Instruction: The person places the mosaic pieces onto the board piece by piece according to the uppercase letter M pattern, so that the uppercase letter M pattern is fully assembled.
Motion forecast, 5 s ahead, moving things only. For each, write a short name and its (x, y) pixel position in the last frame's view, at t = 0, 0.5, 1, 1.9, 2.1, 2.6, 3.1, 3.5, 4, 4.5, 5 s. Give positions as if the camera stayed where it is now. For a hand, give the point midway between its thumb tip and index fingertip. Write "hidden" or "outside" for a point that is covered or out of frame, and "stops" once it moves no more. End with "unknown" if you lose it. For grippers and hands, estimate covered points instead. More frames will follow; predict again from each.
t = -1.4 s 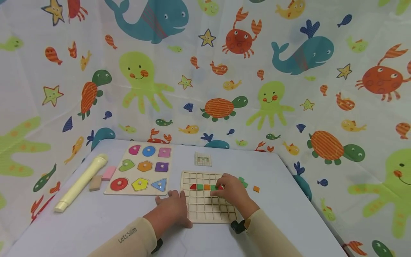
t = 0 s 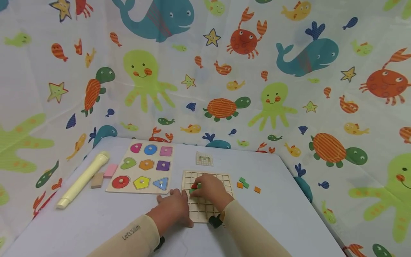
orange square mosaic tile: (258, 190) (258, 190) (258, 190) (258, 190) (257, 190) (257, 189) (256, 189) (256, 189) (241, 182) (222, 185) (204, 193)
right hand: (188, 194) (188, 194) (189, 197) (230, 180) (251, 183) (253, 192) (253, 194) (253, 195) (237, 185) (217, 189) (199, 197)

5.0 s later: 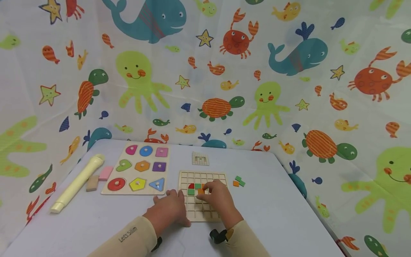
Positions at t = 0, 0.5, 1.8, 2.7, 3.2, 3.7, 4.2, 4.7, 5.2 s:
orange square mosaic tile: (200, 192) (193, 197) stops
green square mosaic tile: (242, 183) (242, 183) (242, 183) (242, 183) (242, 183) (242, 183) (242, 183) (239, 182) (225, 187)
right hand: (195, 196) (186, 201) (188, 207) (223, 182) (241, 187) (238, 186) (238, 186) (235, 187) (220, 192)

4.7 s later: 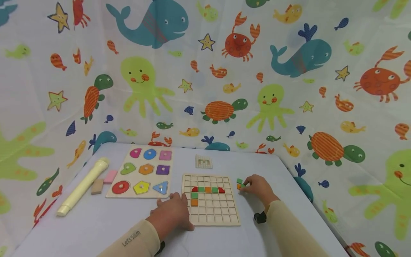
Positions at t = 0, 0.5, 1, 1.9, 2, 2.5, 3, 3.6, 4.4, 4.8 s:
green square mosaic tile: (242, 186) (228, 190) (214, 192) (209, 193) stops
right hand: (239, 190) (223, 195) (208, 198) (203, 199) (203, 199) (206, 196) (225, 185) (240, 183) (234, 186) (233, 186)

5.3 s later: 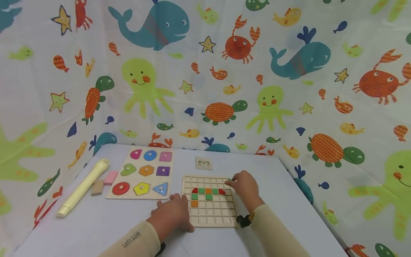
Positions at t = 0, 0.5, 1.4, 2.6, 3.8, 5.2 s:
green square mosaic tile: (230, 181) (225, 192) (222, 196) stops
orange square mosaic tile: hidden hidden hidden hidden (238, 189) (226, 202)
right hand: (225, 185) (221, 199) (221, 198) (222, 197) (235, 194) (221, 206)

